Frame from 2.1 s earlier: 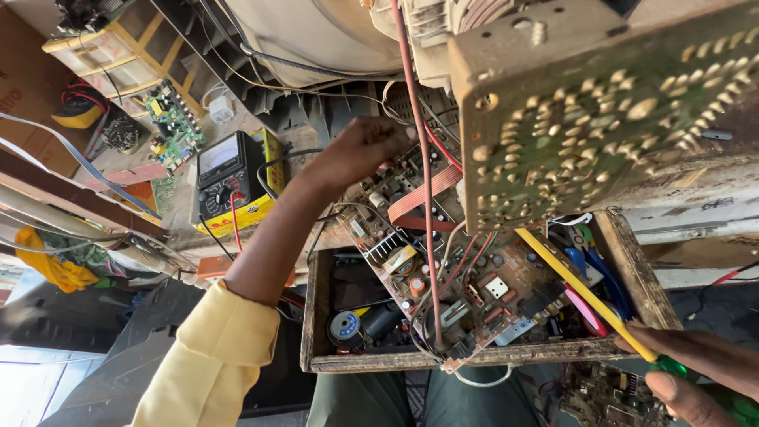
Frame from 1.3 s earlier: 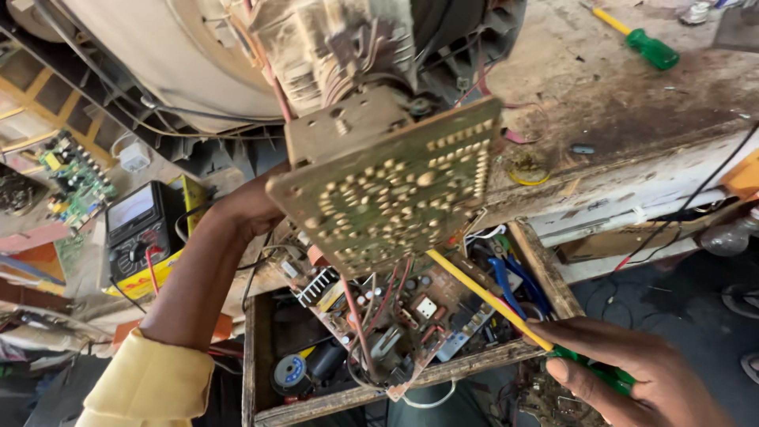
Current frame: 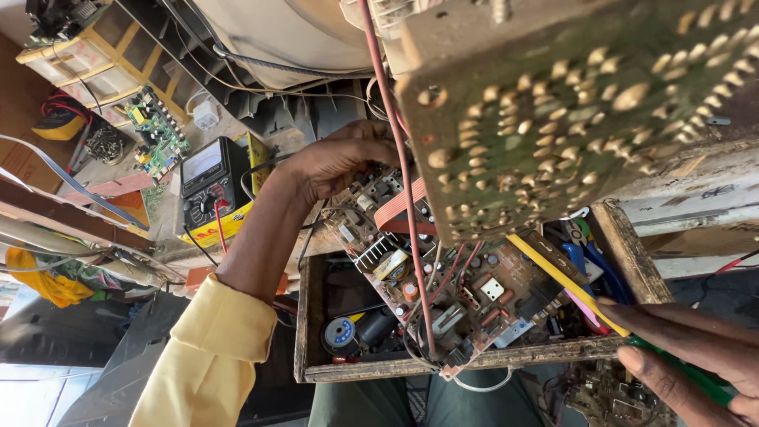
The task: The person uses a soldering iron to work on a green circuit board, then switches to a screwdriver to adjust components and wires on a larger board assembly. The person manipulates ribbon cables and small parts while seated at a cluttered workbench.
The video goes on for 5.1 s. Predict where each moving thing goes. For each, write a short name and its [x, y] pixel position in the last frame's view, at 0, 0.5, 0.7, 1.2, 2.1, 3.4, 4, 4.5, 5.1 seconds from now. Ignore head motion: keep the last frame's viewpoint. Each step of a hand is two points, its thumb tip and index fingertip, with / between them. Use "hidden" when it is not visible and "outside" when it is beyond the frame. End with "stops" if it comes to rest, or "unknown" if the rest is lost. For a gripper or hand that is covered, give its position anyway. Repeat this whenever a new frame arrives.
long screwdriver with yellow shaft and green handle: [593, 306] [581, 301] [579, 299] [579, 296] [576, 300] [574, 298] [566, 299] [567, 298] [580, 305]
left hand: [398, 160]/[409, 146] [393, 172]/[408, 132] [393, 173]/[412, 134] [388, 159]/[399, 136] [379, 158]/[387, 149] [382, 157]/[392, 148] [370, 155]/[383, 138] [374, 143]/[389, 128] [375, 152]/[384, 148]
right hand: [626, 353]/[609, 306] [616, 350]/[599, 304] [612, 348]/[594, 305] [610, 344]/[594, 304] [608, 348]/[597, 311] [613, 355]/[595, 317] [603, 364]/[589, 326] [613, 380]/[587, 325] [602, 338]/[593, 300]

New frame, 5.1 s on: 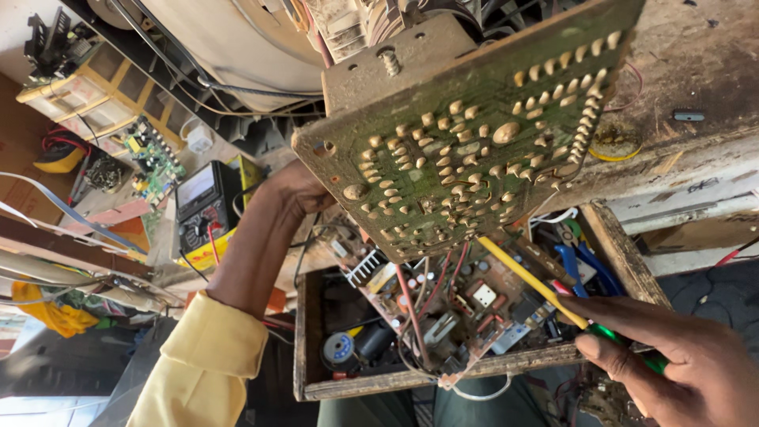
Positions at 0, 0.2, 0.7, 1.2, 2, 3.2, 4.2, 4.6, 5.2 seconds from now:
long screwdriver with yellow shaft and green handle: [560, 305] [560, 308] [558, 306] [557, 315] [551, 305] [560, 308] [754, 298] outside hidden
left hand: [358, 165]/[367, 160] [354, 165]/[361, 165] [367, 171]/[376, 161] [374, 174]/[388, 148] [372, 166]/[383, 156] [368, 176]/[377, 161] [352, 167]/[365, 157] [365, 177]/[377, 159] [373, 176]/[388, 159]
right hand: [582, 336]/[573, 299] [592, 341]/[574, 313] [604, 324]/[563, 300] [576, 345]/[566, 306] [585, 347]/[572, 304] [599, 313]/[576, 303] outside [718, 160]/[730, 130] [609, 208]/[610, 174]

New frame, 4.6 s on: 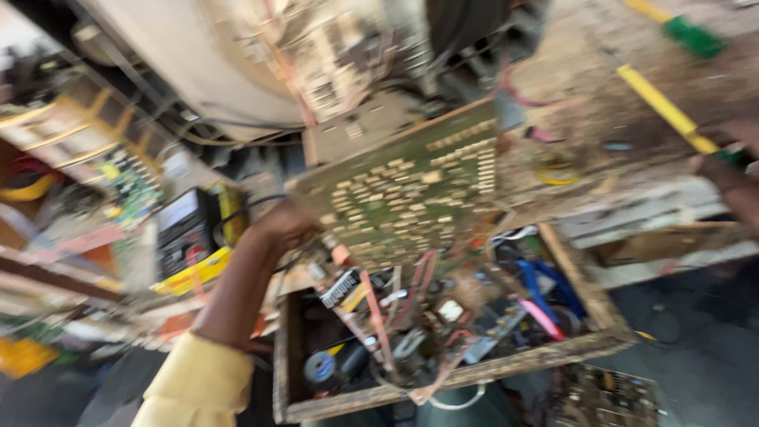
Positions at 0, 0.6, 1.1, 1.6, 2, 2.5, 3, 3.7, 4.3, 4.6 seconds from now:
long screwdriver with yellow shaft and green handle: [685, 128] hidden hidden hidden [608, 139] stops
large brown circuit board with wires: [417, 287] [416, 302] [415, 298] [398, 328] [393, 331] [424, 307] [449, 285] [453, 279] [431, 289] [428, 292]
left hand: [341, 204]/[352, 188] [349, 203]/[362, 188] [374, 205]/[386, 204] [223, 278]/[229, 268] outside/[307, 417] [438, 342]/[452, 319] [440, 316]/[424, 337] [441, 315]/[426, 338] [438, 317]/[425, 343] [437, 318]/[424, 344]
right hand: [643, 188]/[650, 162] [558, 230]/[557, 200] [498, 287]/[497, 249] [506, 381]/[515, 335] [500, 412]/[507, 364] [505, 418]/[511, 386] [470, 306]/[462, 289] [470, 261]/[455, 233] [475, 246]/[470, 228] [470, 254]/[465, 238]

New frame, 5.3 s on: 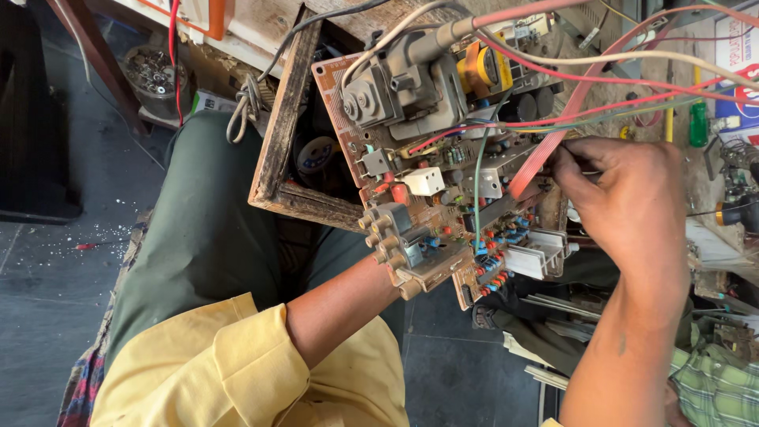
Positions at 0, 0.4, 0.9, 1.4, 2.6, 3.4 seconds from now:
right hand: [556, 154]/[562, 148] [572, 158]/[577, 146] [557, 157]/[567, 161] [552, 178]/[563, 168] [570, 191]/[566, 168] [562, 189]/[575, 160]

